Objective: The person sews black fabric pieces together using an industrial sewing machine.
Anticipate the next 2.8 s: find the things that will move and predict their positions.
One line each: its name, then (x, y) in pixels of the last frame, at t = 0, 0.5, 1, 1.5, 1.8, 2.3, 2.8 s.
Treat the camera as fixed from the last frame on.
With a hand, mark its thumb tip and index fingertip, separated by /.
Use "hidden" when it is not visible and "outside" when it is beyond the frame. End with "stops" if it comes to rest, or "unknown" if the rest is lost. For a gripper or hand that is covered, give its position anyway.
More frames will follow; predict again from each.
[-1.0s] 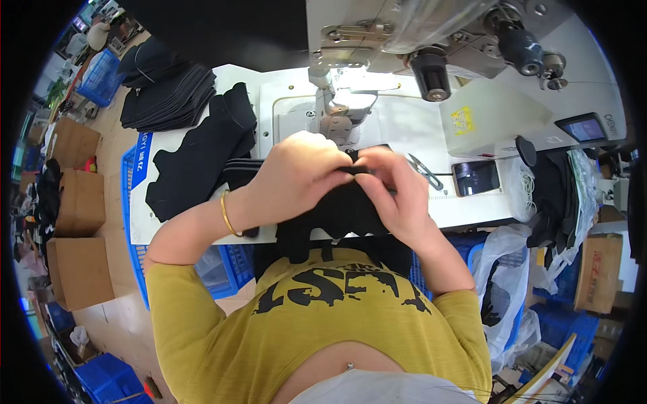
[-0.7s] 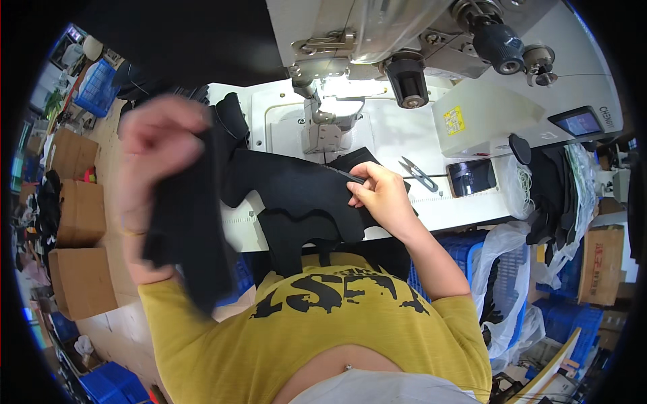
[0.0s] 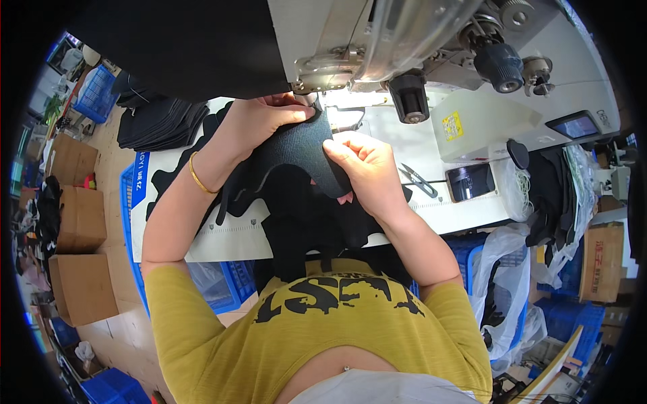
black scalloped fabric piece: (288, 151) (304, 139) (284, 113) (235, 116) (223, 169) (195, 162) (195, 162)
black scalloped fabric piece: (298, 200) (298, 200) (298, 200) (298, 200) (298, 200) (299, 175) (306, 164)
left hand: (308, 114)/(312, 106) (292, 124)/(284, 113) (299, 163)/(314, 146) (297, 117)/(303, 108) (229, 122)/(226, 100) (305, 138)/(302, 141) (307, 114)/(308, 112)
right hand: (327, 145)/(321, 155) (338, 166)/(328, 178) (325, 140)/(317, 158) (324, 147)/(314, 159) (272, 238)/(250, 234) (312, 157)/(312, 175) (313, 139)/(307, 149)

